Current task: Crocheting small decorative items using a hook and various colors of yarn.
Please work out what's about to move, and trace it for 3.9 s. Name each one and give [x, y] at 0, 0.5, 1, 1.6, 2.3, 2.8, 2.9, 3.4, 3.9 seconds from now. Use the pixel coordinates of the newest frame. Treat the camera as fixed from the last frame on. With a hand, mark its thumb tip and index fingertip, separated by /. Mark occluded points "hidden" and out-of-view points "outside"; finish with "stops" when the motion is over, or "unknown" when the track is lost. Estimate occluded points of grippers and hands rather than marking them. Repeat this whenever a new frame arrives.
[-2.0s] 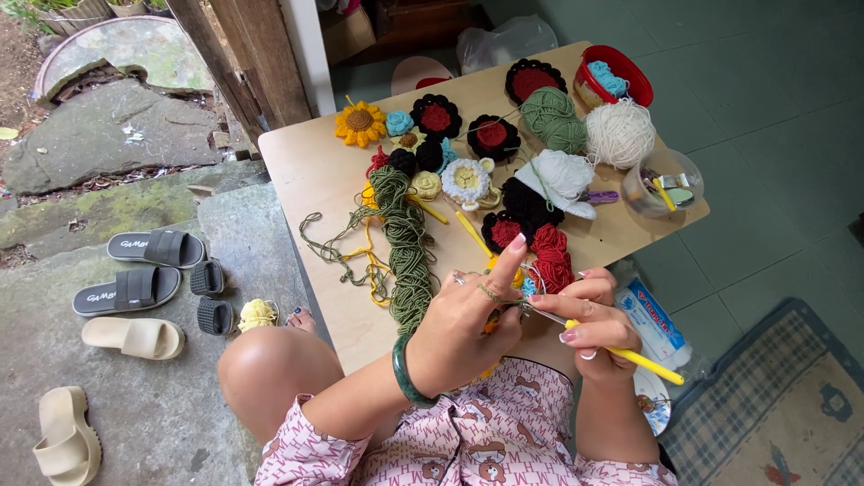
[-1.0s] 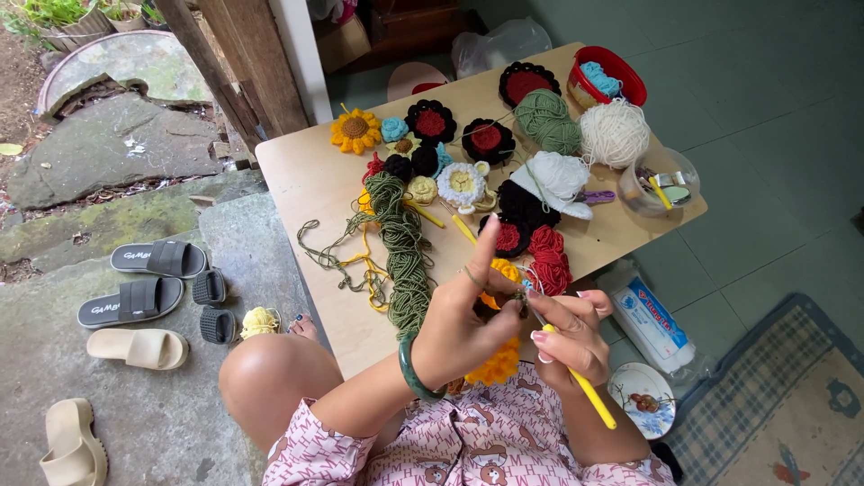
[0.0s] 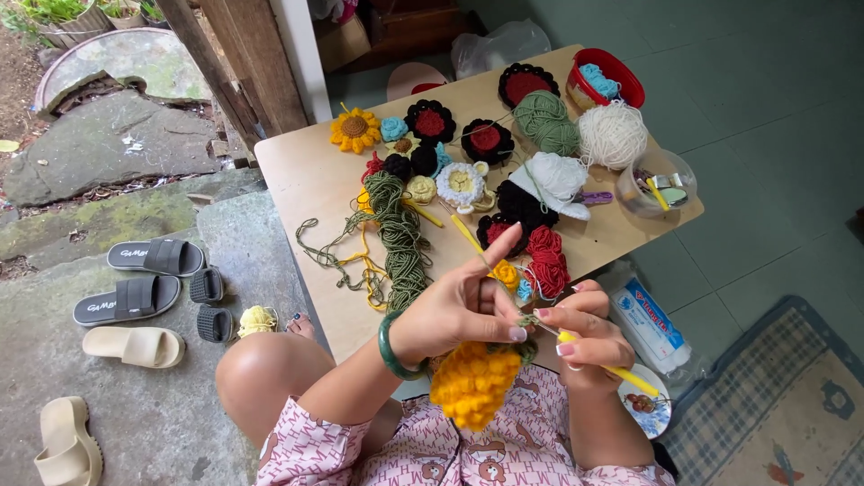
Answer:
yellow-handled crochet hook: [601, 362] [611, 324] [587, 363] [574, 369] [589, 376] [567, 372] [559, 370] [597, 365] [604, 358]
yellow and green crochet pineapple: [478, 378] [480, 366] [489, 376] [489, 362] [493, 375] [507, 361] [502, 344] [492, 358] [485, 358]
left hand: [519, 344]/[516, 230] [516, 336]/[522, 236] [523, 344]/[537, 253] [514, 332]/[520, 314] [536, 352]/[558, 282] [522, 332]/[552, 285] [533, 342]/[556, 286] [524, 346]/[537, 272] [511, 334]/[531, 282]
right hand: [566, 361]/[554, 364] [600, 327]/[580, 330] [564, 369]/[550, 360] [538, 356]/[534, 352] [560, 369]/[552, 372] [531, 358]/[530, 355] [529, 347]/[531, 353] [568, 359]/[563, 376] [583, 357]/[570, 364]

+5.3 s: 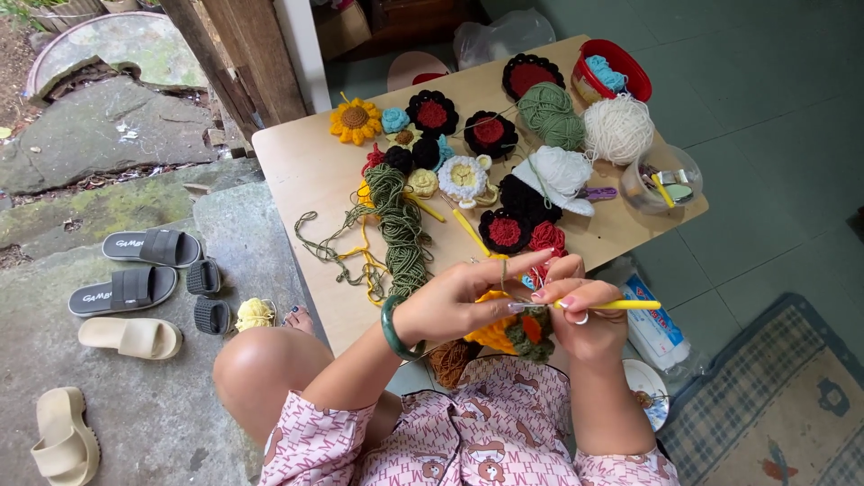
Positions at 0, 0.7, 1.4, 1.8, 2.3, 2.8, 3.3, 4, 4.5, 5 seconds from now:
yellow-handled crochet hook: [594, 305] [599, 340] [592, 335] [580, 313] [570, 297] [579, 305] [584, 305] [596, 319] [591, 328] [622, 303]
yellow and green crochet pineapple: [508, 332] [486, 352] [511, 342] [505, 348] [503, 323] [495, 324] [493, 321] [497, 310] [516, 307] [513, 339]
left hand: [512, 310]/[541, 251] [523, 330]/[531, 235] [526, 322]/[509, 226] [525, 322]/[507, 230] [520, 306]/[494, 215] [504, 298]/[507, 218] [498, 281]/[503, 220] [484, 284]/[485, 274] [541, 335]/[514, 208] [543, 333]/[541, 217]
right hand: [575, 320]/[563, 312] [563, 340]/[550, 341] [565, 338]/[547, 336] [559, 324]/[554, 324] [552, 299]/[544, 299] [556, 307]/[546, 307] [564, 311]/[550, 305] [559, 312]/[545, 305] [542, 313]/[534, 304] [590, 296]/[573, 287]

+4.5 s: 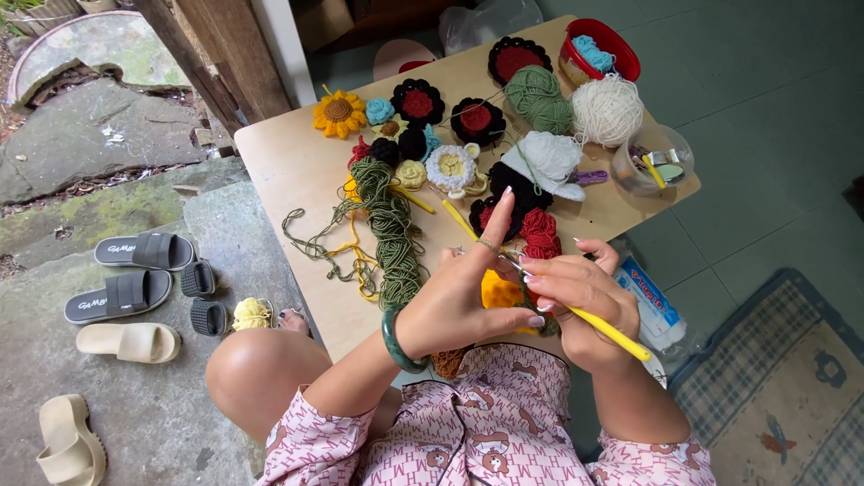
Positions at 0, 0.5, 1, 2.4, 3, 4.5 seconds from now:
yellow-handled crochet hook: [583, 313] [616, 286] [609, 278] [601, 179] [591, 166] [574, 288]
yellow and green crochet pineapple: [508, 294] [506, 326] [507, 320] [502, 227] [497, 239] [489, 299]
left hand: [534, 321]/[503, 192] [536, 319]/[531, 201] [529, 295]/[527, 197] [439, 225]/[442, 196] [455, 259]/[463, 207] [514, 273]/[460, 168]
right hand: [534, 299]/[525, 291] [583, 280]/[566, 272] [580, 279]/[563, 274] [588, 182]/[569, 176] [592, 170]/[575, 164] [544, 284]/[526, 282]

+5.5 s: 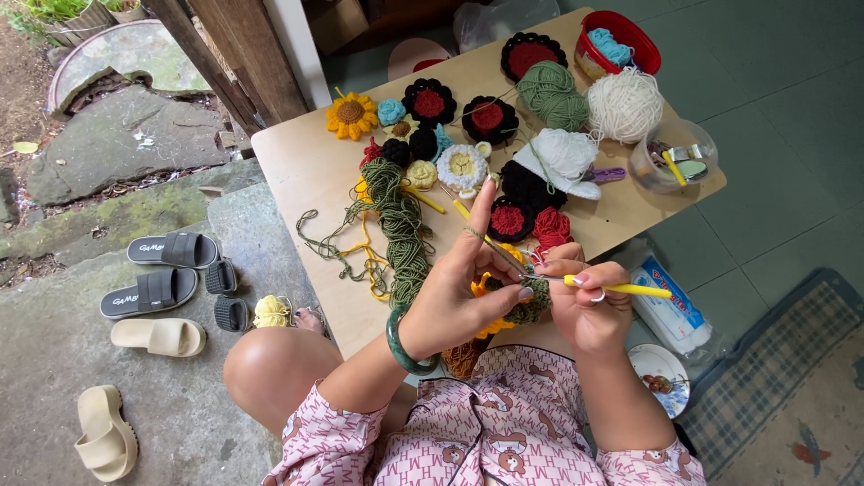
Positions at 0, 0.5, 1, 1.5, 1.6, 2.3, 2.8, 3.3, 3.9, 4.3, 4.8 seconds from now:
yellow-handled crochet hook: [602, 285] [595, 293] [605, 287] [622, 320] [624, 321] [614, 353] [621, 307] [614, 293] [635, 334] [631, 358] [624, 356]
yellow and green crochet pineapple: [505, 302] [500, 311] [494, 333] [503, 322] [504, 322] [507, 324] [506, 337] [495, 343] [501, 331] [502, 333] [510, 331]
left hand: [524, 292]/[485, 181] [531, 308]/[510, 198] [523, 318]/[518, 200] [520, 311]/[510, 197] [521, 310]/[511, 195] [525, 309]/[508, 200] [529, 314]/[519, 209] [530, 308]/[523, 215] [530, 307]/[532, 226] [526, 306]/[531, 227] [535, 305]/[536, 228]
right hand: [589, 294]/[581, 291] [589, 308]/[580, 302] [607, 304]/[589, 302] [597, 335]/[577, 327] [605, 334]/[580, 324] [579, 352]/[565, 344] [606, 320]/[587, 316] [621, 304]/[605, 304] [603, 348]/[586, 334] [595, 358]/[574, 346] [581, 345]/[571, 336]

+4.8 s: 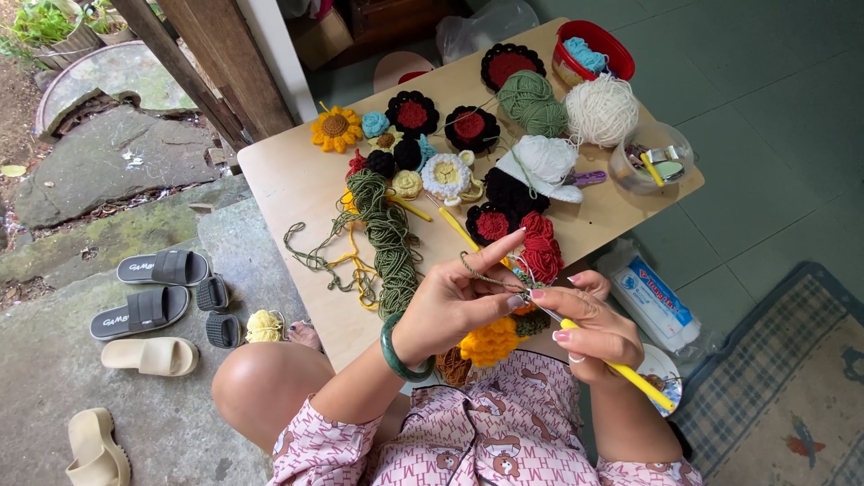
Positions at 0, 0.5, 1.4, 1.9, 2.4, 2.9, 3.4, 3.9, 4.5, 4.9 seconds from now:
yellow-handled crochet hook: [606, 355] [603, 349] [584, 356] [610, 351] [615, 334] [608, 356] [603, 355] [559, 357] [591, 359] [603, 359]
yellow and green crochet pineapple: [494, 335] [498, 327] [508, 357] [490, 371] [487, 355] [497, 363] [490, 368] [506, 327] [493, 389] [486, 362]
left hand: [518, 309]/[516, 233] [515, 300]/[515, 234] [537, 317]/[521, 229] [524, 332]/[524, 229] [513, 323]/[522, 233] [530, 333]/[549, 285] [532, 347]/[546, 261] [520, 312]/[530, 248] [527, 337]/[541, 268] [500, 332]/[532, 281]
right hand: [565, 346]/[554, 337] [567, 333]/[555, 331] [554, 327]/[548, 335] [579, 352]/[566, 353] [601, 335]/[585, 338] [584, 360]/[574, 353] [567, 355]/[553, 352] [534, 334]/[525, 332] [567, 361]/[563, 361] [582, 358]/[574, 362]

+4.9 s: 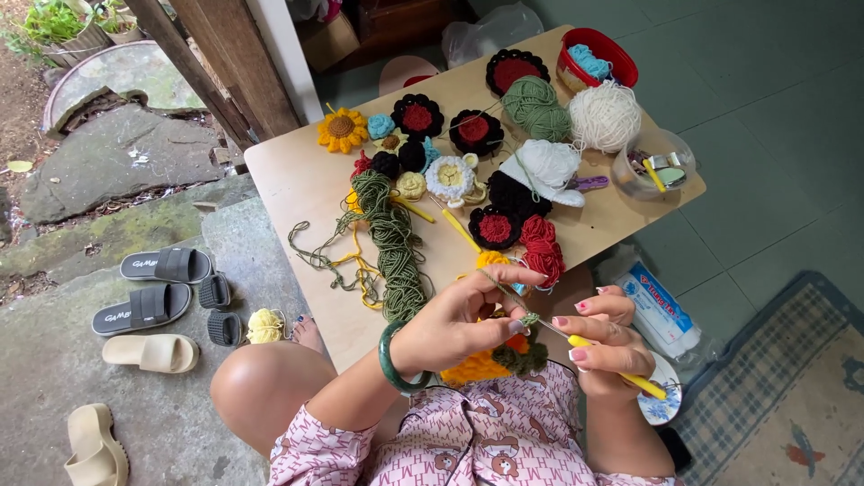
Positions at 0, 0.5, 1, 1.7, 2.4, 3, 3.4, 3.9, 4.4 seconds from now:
yellow-handled crochet hook: [605, 360] [610, 330] [595, 341] [620, 332] [617, 371] [579, 385] [582, 382] [571, 388] [579, 381]
yellow and green crochet pineapple: [489, 360] [501, 351] [499, 339] [497, 337] [499, 328] [501, 321] [505, 320] [510, 361] [509, 371]
left hand: [502, 331]/[535, 281] [522, 329]/[541, 281] [522, 333]/[538, 270] [531, 332]/[539, 283] [516, 326]/[543, 283] [520, 314]/[535, 282] [525, 320]/[540, 286] [531, 319]/[534, 279] [534, 341]/[547, 289]
right hand: [584, 359]/[576, 363] [594, 339]/[594, 342] [576, 342]/[559, 347] [598, 335]/[583, 334] [574, 364]/[565, 352] [544, 341]/[550, 356] [549, 344]/[557, 359] [541, 343]/[551, 356] [542, 346]/[549, 360]

